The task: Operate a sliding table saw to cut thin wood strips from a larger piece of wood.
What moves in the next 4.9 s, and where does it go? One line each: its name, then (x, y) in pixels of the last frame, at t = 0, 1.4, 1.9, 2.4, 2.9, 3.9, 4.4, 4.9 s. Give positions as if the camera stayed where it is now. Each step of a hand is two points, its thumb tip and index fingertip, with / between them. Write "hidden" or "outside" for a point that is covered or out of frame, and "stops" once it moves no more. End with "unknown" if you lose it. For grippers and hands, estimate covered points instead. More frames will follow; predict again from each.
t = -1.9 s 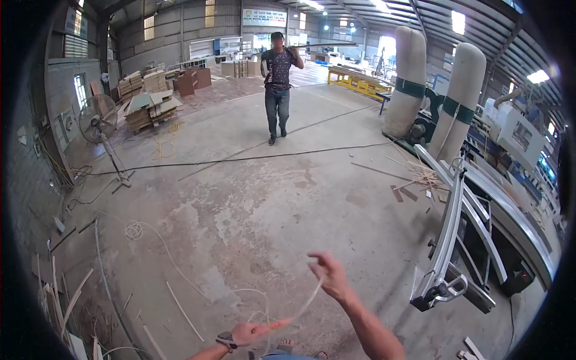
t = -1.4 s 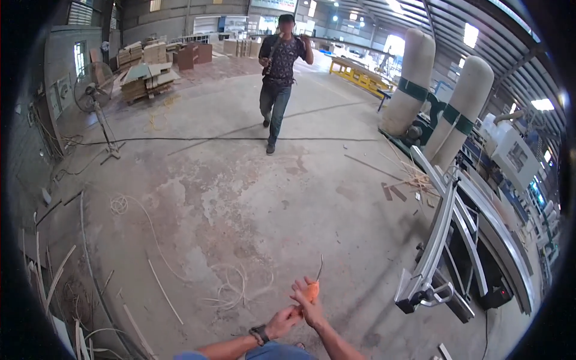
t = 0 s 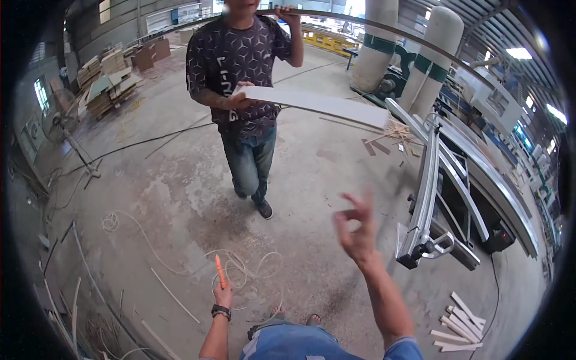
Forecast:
orange air blow gun: (220, 272) (168, 200) (173, 223) (279, 260) (354, 251) (371, 188) (369, 197) (377, 206)
thin translucent air hose: (239, 270) (212, 302) (231, 347) outside outside hidden hidden hidden
left hand: (227, 283)/(227, 286) (181, 205)/(185, 212) (202, 226)/(208, 241) (303, 280)/(306, 275) (369, 270)/(363, 268) (378, 198)/(371, 201) (390, 194)/(384, 194) (396, 200)/(391, 195)
right hand: (335, 221)/(350, 193) outside outside outside outside outside (426, 349)/(424, 347) (423, 341)/(422, 340)

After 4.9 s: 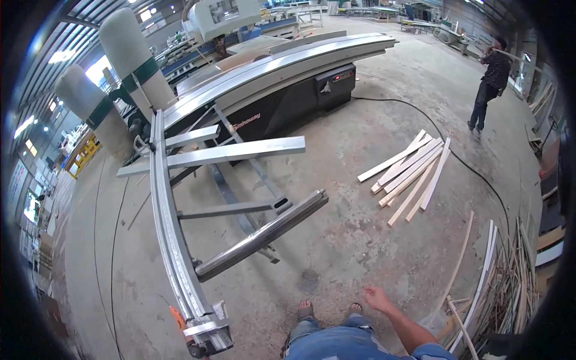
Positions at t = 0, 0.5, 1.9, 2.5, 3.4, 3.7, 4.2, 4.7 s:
orange air blow gun: (177, 318) (204, 300) (258, 229) (225, 179) (312, 89) (355, 115) (366, 125) hidden
sliding saw table with aluminium fence: (160, 164) (182, 151) (286, 97) (302, 97) (307, 95) (307, 96) (306, 94) (309, 99)
left hand: (178, 292)/(176, 288) (205, 294)/(199, 285) (268, 234)/(268, 238) (233, 181)/(234, 186) (307, 94)/(306, 97) (338, 111)/(338, 112) (320, 100)/(319, 99) (316, 98)/(316, 98)
right hand: (362, 294)/(363, 288) (376, 293)/(376, 287) (336, 221)/(336, 215) (358, 128)/(364, 131) (350, 126)/(357, 126) (355, 119)/(353, 119) (366, 123)/(366, 129) (374, 134)/(371, 143)

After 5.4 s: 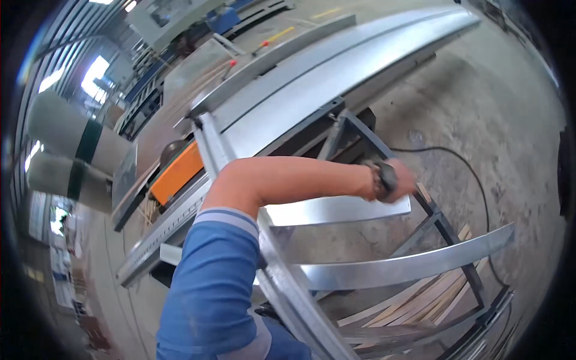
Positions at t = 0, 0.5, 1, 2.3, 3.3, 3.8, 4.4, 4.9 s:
orange air blow gun: hidden outside (187, 298) (153, 262) (169, 263) (171, 268) (172, 267) (174, 280)
thin translucent air hose: hidden hidden (207, 350) (158, 311) (155, 274) (157, 275) (155, 270) (155, 291)
right hand: outside outside (186, 302)/(186, 288) (152, 265)/(154, 254) (166, 267)/(172, 257) (168, 271)/(174, 262) (168, 268)/(177, 261) (169, 280)/(180, 276)

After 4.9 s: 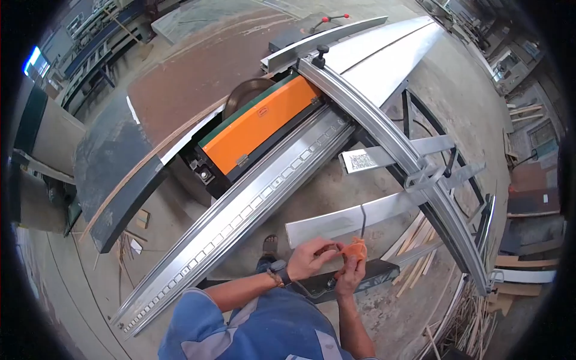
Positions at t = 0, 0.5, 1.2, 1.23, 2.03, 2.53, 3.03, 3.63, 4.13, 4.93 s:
orange air blow gun: (356, 250) (370, 238) (304, 83) (301, 81) (225, 121) (215, 166) (409, 260) outside outside (493, 323)
sliding saw table with aluminium fence: (430, 191) (430, 191) (430, 191) (430, 191) (430, 191) (430, 191) (430, 191) (430, 191) (430, 191) (447, 210)
thin translucent air hose: (311, 294) (334, 289) (239, 271) (238, 270) (188, 233) (204, 261) (363, 326) (405, 349) (419, 355) (460, 316)
left hand: (332, 251)/(334, 242) (327, 267)/(325, 273) (209, 235)/(208, 234) (209, 235)/(208, 234) (217, 236)/(211, 235) (214, 234)/(208, 233) (235, 215)/(233, 209) outside (455, 331)/(453, 326) (480, 268)/(478, 266)
right hand: (354, 254)/(355, 241) (366, 243)/(376, 230) (303, 85)/(313, 87) (302, 83)/(311, 85) (224, 127)/(233, 123) (218, 176)/(222, 172) (411, 267)/(404, 246) outside/(423, 356) outside (491, 325)/(491, 322)

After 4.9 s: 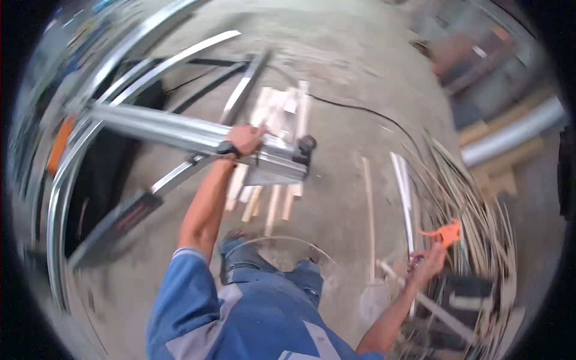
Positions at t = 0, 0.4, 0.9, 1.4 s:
orange air blow gun: (445, 235) (425, 107) (431, 40) outside
sliding saw table with aluminium fence: (112, 115) (117, 108) (104, 101) (104, 101)
thin translucent air hose: (288, 238) (363, 171) (378, 71) outside
left hand: (261, 133)/(259, 133) (257, 141)/(246, 153) (313, 58)/(306, 60) (349, 5)/outside
right hand: (438, 243)/(438, 234) (428, 113)/(421, 113) (430, 40)/(428, 38) outside

